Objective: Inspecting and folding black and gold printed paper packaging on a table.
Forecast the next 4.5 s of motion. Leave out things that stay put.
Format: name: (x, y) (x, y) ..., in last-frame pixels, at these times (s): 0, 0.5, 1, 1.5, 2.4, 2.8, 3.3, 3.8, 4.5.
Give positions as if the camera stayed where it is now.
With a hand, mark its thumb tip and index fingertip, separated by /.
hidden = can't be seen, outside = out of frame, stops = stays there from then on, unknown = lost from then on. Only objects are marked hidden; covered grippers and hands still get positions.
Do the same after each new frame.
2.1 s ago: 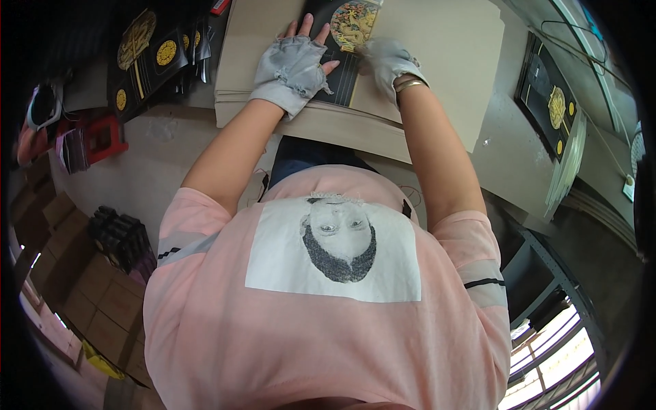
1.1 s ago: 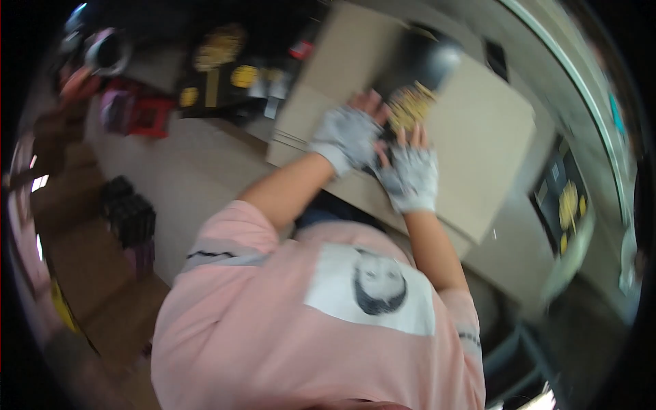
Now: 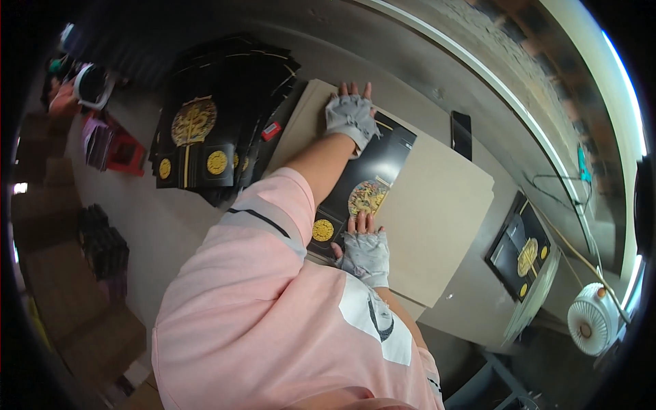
black and gold printed packaging sheet: (395, 203) (392, 198) (389, 201) (378, 192) (369, 193) (376, 208) (379, 209) (367, 206) (362, 208)
left hand: (372, 109)/(366, 84) (355, 146)/(349, 116) (299, 225)/(292, 197) (322, 170)/(312, 144) (309, 170)/(301, 156) (317, 180)/(311, 158) (334, 195)/(342, 172) (335, 197)/(340, 173) (339, 199)/(340, 175)

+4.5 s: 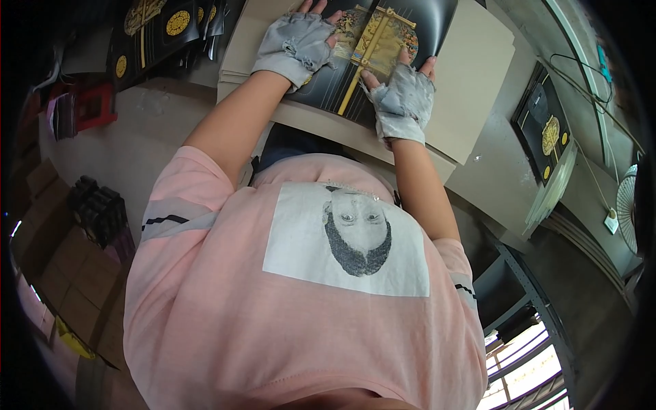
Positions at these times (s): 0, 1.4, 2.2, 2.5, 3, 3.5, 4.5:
left hand: (336, 31)/(334, 10) (335, 32)/(332, 10) (340, 40)/(339, 13) (348, 76)/(361, 43) (344, 77)/(357, 43) (342, 84)/(352, 52) (338, 72)/(354, 41)
right hand: (364, 76)/(404, 49) (366, 80)/(399, 54) (364, 81)/(398, 58) (364, 81)/(397, 58) (387, 66)/(409, 41) outside (359, 152)/(375, 112)

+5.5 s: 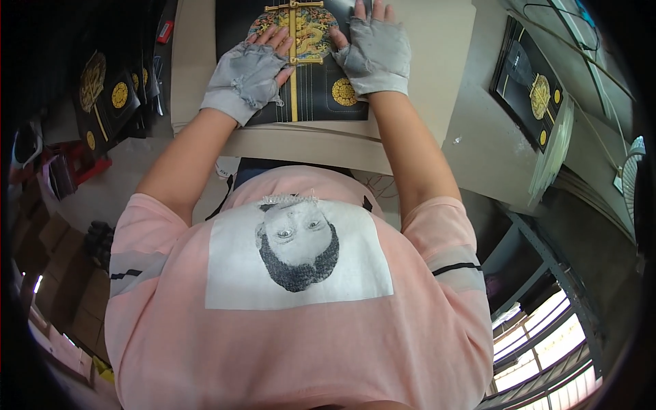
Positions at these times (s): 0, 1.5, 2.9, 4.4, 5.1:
black and gold printed packaging sheet: (294, 36) (296, 35) (118, 4) (95, 80) (95, 80)
black and gold printed packaging sheet: hidden hidden (262, 68) (314, 36) (320, 27)
left hand: (285, 68)/(288, 37) (287, 72)/(289, 42) (121, 93)/(111, 65) (200, 64)/(171, 51) (163, 27)/(183, 25)
right hand: (339, 31)/(362, 5) (312, 73)/(315, 24) (237, 18)/(232, 9) (454, 96)/(465, 102) (475, 110)/(456, 101)

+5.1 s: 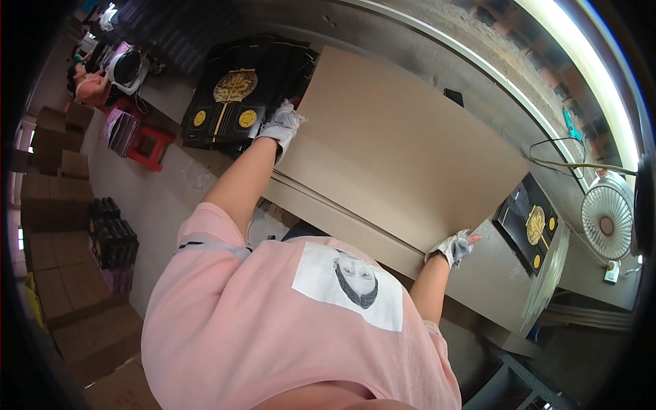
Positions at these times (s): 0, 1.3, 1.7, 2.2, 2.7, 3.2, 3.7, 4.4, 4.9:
black and gold printed packaging sheet: (392, 149) (389, 163) (383, 166) (379, 170) (383, 171) (384, 167) (390, 157) (388, 140) (386, 151)
left hand: (287, 97)/(297, 106) (374, 143)/(372, 123) (369, 155)/(368, 125) (346, 189)/(352, 159) (345, 189)/(353, 159) (337, 176)/(341, 150) (340, 163)/(334, 135) (382, 77)/(377, 56) (335, 143)/(330, 117)
right hand: (479, 233)/(465, 230) (374, 180)/(380, 184) (368, 178)/(372, 184) (369, 176)/(373, 176) (368, 179)/(371, 182) (346, 193)/(359, 168) (343, 194)/(357, 169) (336, 204)/(356, 180) (339, 197)/(359, 171)

